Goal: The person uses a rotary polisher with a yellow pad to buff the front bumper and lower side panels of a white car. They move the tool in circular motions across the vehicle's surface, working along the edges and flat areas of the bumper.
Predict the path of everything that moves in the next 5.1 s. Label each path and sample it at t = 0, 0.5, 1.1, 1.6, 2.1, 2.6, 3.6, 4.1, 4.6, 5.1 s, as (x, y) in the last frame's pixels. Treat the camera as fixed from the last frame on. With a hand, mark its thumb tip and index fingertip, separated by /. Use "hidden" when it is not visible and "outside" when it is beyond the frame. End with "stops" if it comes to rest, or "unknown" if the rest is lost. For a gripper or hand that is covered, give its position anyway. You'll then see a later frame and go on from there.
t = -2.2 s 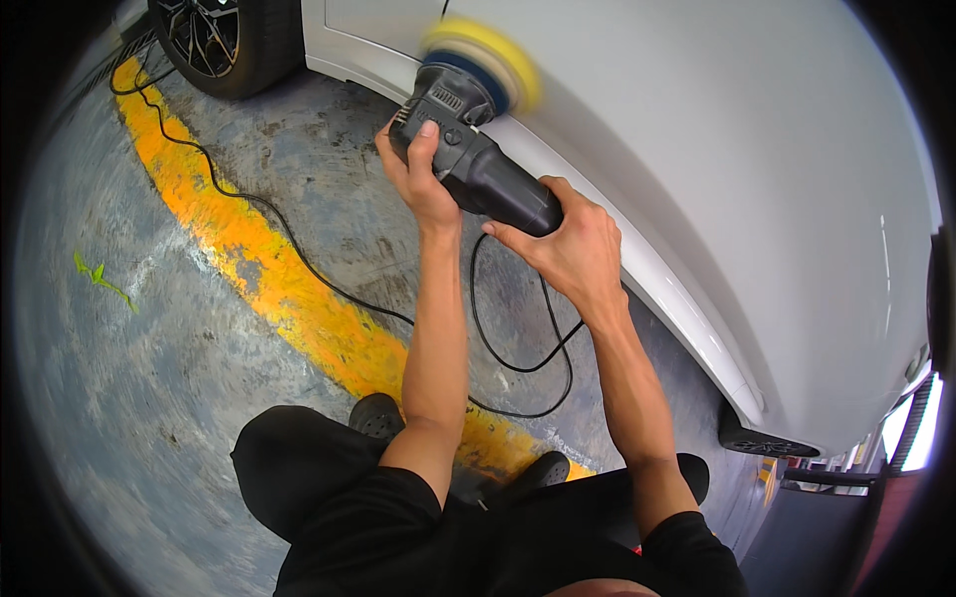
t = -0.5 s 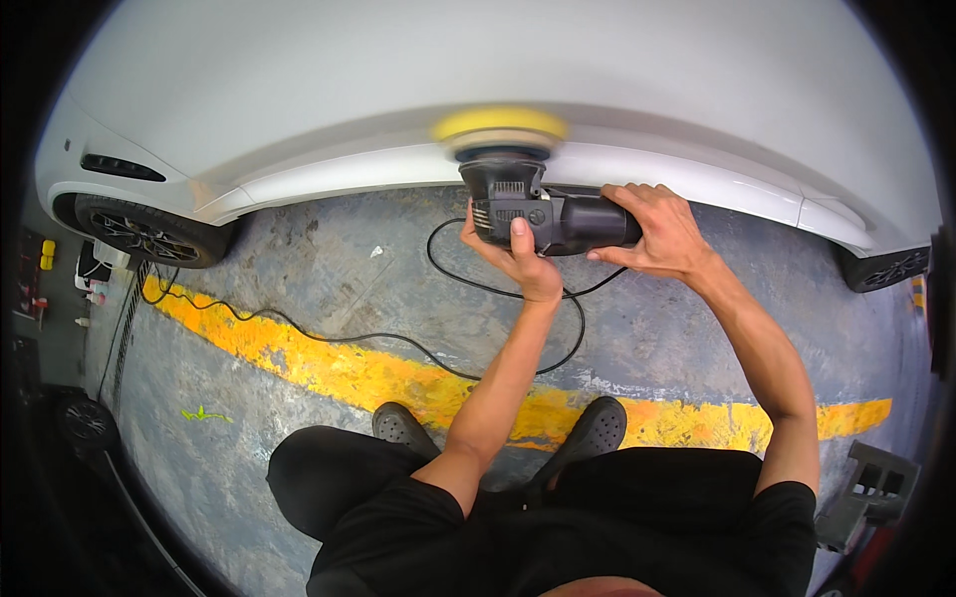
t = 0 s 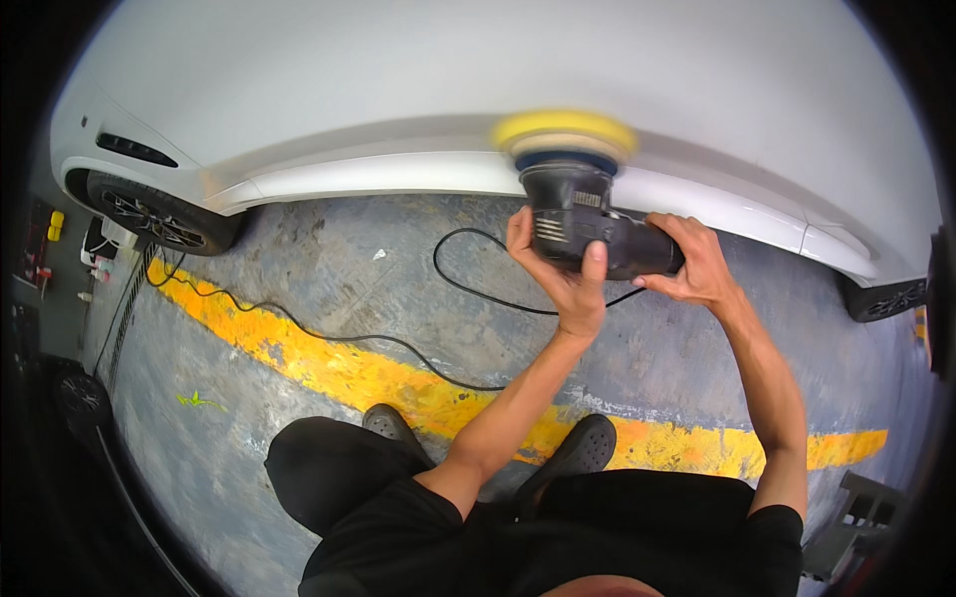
black rotary polisher with yellow pad: (580, 209) (554, 157) (432, 136) (319, 151) (245, 170) (198, 186) (240, 136) (279, 116) (358, 87) (476, 71)
left hand: (597, 246)/(523, 207) (608, 192)/(525, 129) (439, 147)/(365, 112) (289, 153)/(254, 140) (202, 171)/(198, 159) (156, 188)/(159, 176) (200, 146)/(177, 122) (248, 125)/(210, 92) (349, 96)/(301, 46) (522, 107)/(499, 34)
right hand: (636, 286)/(650, 217) (600, 290)/(613, 233) (499, 262)/(521, 214) (396, 262)/(421, 182) (337, 256)/(330, 168) (255, 239)/(255, 169) (312, 245)/(322, 168) (348, 251)/(369, 165) (400, 247)/(427, 164) (463, 249)/(489, 172)

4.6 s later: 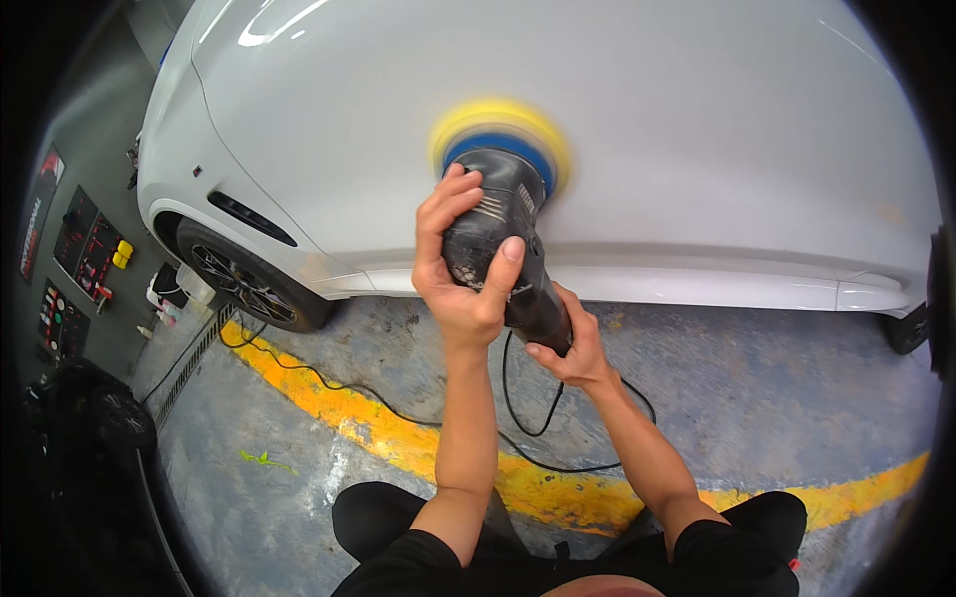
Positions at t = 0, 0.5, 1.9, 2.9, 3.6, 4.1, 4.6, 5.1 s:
black rotary polisher with yellow pad: (503, 221) (592, 215) (386, 195) (298, 225) (244, 203) (269, 191) (309, 155) (414, 115)
left hand: (522, 242)/(480, 193) (636, 257)/(624, 207) (346, 192)/(337, 166) (248, 226)/(251, 204) (190, 207)/(201, 180) (205, 188)/(214, 162) (237, 146)/(248, 116) (306, 85)/(318, 52)
right hand: (524, 348)/(543, 280) (575, 351)/(591, 286) (441, 307)/(454, 245) (355, 298)/(372, 244) (282, 263)/(313, 206) (328, 274)/(352, 217) (391, 275)/(414, 205) (478, 268)/(505, 197)

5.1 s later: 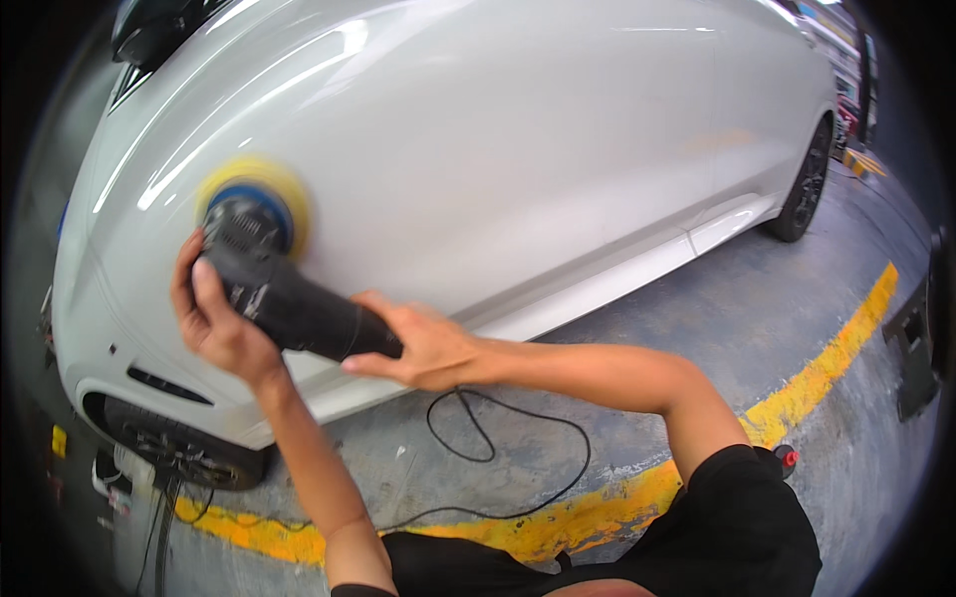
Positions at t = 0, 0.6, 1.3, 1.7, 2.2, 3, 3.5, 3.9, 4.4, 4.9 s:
black rotary polisher with yellow pad: (272, 272) (404, 195) (579, 146) (643, 144) (694, 136) (733, 133) (737, 133) (719, 131) (668, 127) (575, 140)
left hand: (197, 266)/(198, 236) (351, 146)/(348, 128) (573, 91)/(561, 76) (659, 101)/(650, 87) (718, 100)/(709, 88) (765, 107)/(757, 93) (769, 109)/(762, 94) (754, 102)/(747, 88) (691, 80)/(679, 63) (561, 87)/(543, 71)
right hand: (351, 369)/(357, 309) (466, 310)/(458, 266) (608, 246)/(586, 207) (659, 232)/(635, 198) (703, 212)/(677, 186) (745, 191)/(716, 187) (751, 189)/(719, 188) (735, 195)/(702, 189) (677, 208)/(654, 192) (612, 239)/(589, 208)

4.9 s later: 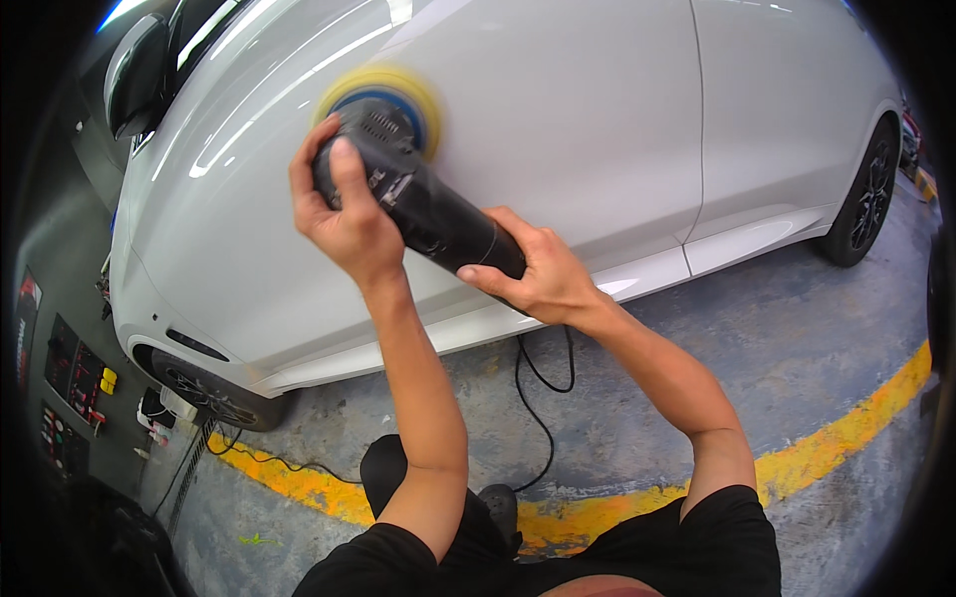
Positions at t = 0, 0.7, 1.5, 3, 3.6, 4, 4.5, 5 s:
black rotary polisher with yellow pad: (400, 176) (537, 183) (697, 159) (638, 249) (574, 267) (508, 291) (440, 325) (518, 306)
left hand: (338, 144)/(339, 122) (539, 160)/(527, 134) (752, 136)/(741, 111) (670, 248)/(661, 229) (592, 277)/(586, 260) (508, 308)/(496, 286) (404, 351)/(395, 327) (508, 322)/(497, 303)
right hand: (464, 275)/(477, 231) (579, 281)/(581, 243) (715, 239)/(689, 227) (667, 337)/(658, 309) (611, 369)/(613, 329) (555, 387)/(565, 332) (510, 402)/(513, 341) (568, 385)/(582, 333)

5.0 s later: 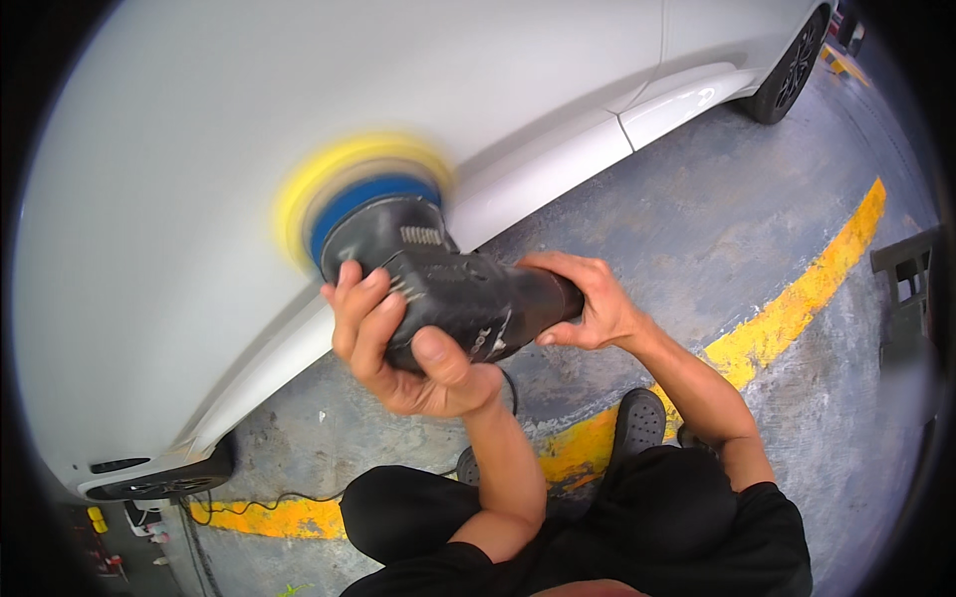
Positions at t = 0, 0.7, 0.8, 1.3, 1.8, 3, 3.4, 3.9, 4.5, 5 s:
black rotary polisher with yellow pad: (426, 272) (630, 126) (643, 114) (644, 122) (634, 132) (650, 128) (651, 133) (649, 133) (630, 135) (650, 124)
left hand: (430, 332)/(396, 299) (711, 144)/(704, 115) (724, 137)/(719, 110) (719, 129)/(713, 103) (699, 128)/(689, 103) (718, 137)/(714, 103) (720, 145)/(719, 112) (718, 145)/(714, 111) (698, 139)/(687, 99) (713, 132)/(714, 99)
right hand: (532, 348)/(522, 265) (674, 236)/(636, 196) (683, 229)/(640, 192) (678, 232)/(639, 200) (659, 248)/(628, 203) (669, 245)/(626, 217) (672, 246)/(625, 224) (676, 247)/(627, 229) (648, 258)/(618, 226) (671, 238)/(633, 222)

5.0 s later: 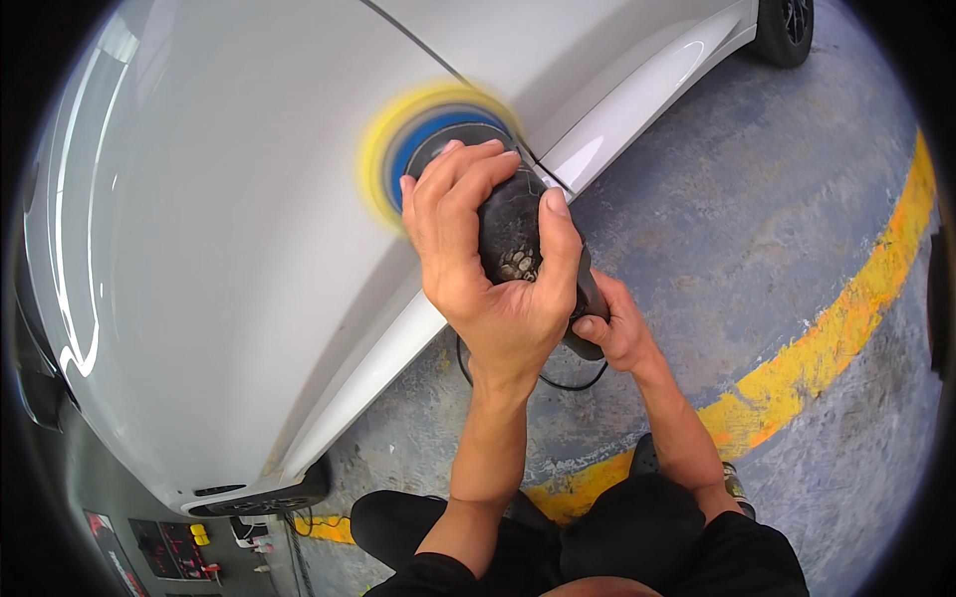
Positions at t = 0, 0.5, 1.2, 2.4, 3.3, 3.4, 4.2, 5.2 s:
black rotary polisher with yellow pad: (490, 213) (498, 210) (463, 238) (504, 215) (460, 233) (462, 229) (475, 211) (498, 183)
left hand: (551, 200)/(513, 165) (557, 192)/(525, 160) (503, 228)/(461, 195) (567, 199)/(536, 166) (503, 227)/(454, 194) (510, 221)/(461, 188) (539, 186)/(499, 148) (573, 214)/(529, 173)
right hand: (569, 327)/(561, 293) (576, 324)/(565, 296) (545, 348)/(544, 297) (580, 329)/(565, 299) (543, 348)/(544, 299) (545, 346)/(546, 299) (565, 334)/(550, 302) (576, 324)/(558, 295)

